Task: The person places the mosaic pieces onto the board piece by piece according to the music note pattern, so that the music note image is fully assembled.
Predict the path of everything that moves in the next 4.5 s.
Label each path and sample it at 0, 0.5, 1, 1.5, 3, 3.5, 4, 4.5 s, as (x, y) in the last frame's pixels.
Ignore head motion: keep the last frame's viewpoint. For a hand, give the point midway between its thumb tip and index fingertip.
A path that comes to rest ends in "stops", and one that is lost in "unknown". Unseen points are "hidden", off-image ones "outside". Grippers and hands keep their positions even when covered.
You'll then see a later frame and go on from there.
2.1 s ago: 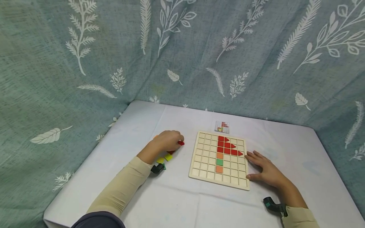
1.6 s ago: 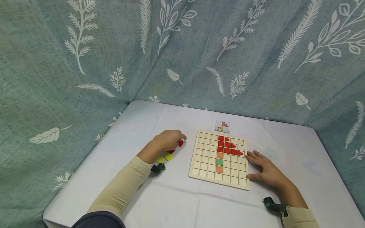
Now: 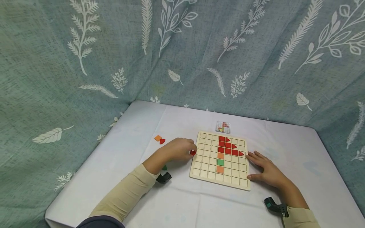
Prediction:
red quarter-circle tile: (193, 153) (199, 158) (208, 167) (216, 176) (220, 175) stops
left hand: (187, 154) (192, 160) (200, 168) (206, 177) (213, 177) stops

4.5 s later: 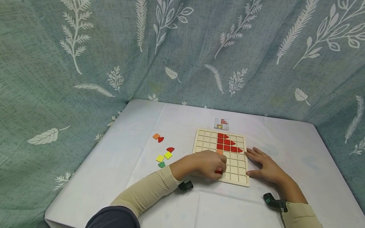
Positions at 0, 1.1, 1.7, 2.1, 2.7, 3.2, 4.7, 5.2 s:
left hand: (212, 174) (211, 164) (213, 166) (210, 164) (186, 153) (170, 149) (162, 140) (159, 143)

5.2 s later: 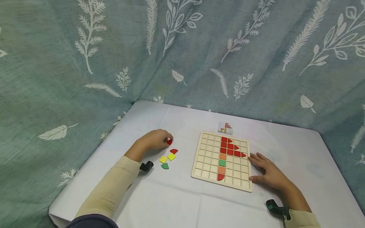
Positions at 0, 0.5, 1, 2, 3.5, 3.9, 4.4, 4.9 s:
red quarter-circle tile: (169, 142) (171, 141) (171, 140) (200, 151) (216, 160) stops
left hand: (163, 143) (166, 144) (166, 143) (193, 152) (210, 164) stops

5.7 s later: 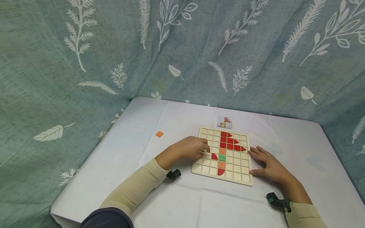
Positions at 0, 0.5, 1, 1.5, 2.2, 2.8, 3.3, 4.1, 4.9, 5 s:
red quarter-circle tile: (173, 148) (173, 148) (173, 148) (174, 147) (180, 144) (183, 144) (193, 144) (206, 154) stops
left hand: (199, 154) (184, 150) (171, 148) (168, 148) (175, 147) (178, 146) (188, 146) (200, 155) stops

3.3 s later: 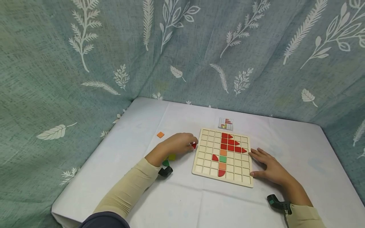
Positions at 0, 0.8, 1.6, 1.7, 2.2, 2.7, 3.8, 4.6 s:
red quarter-circle tile: (194, 145) (207, 155) stops
left hand: (189, 147) (201, 156) (204, 157) (203, 158) (202, 158) (201, 158) (161, 142) (151, 138)

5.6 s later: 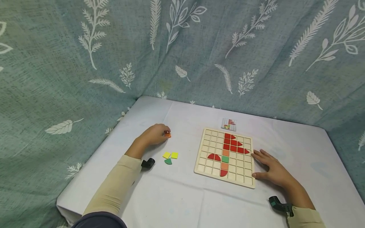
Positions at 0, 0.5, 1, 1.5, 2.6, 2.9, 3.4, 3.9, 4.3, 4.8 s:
orange square tile: (168, 135) (177, 140) (186, 146) (194, 152) (209, 163) stops
left hand: (162, 135) (170, 142) (180, 148) (189, 153) (203, 165) (204, 166) (206, 166) (197, 161) (183, 156) (171, 157)

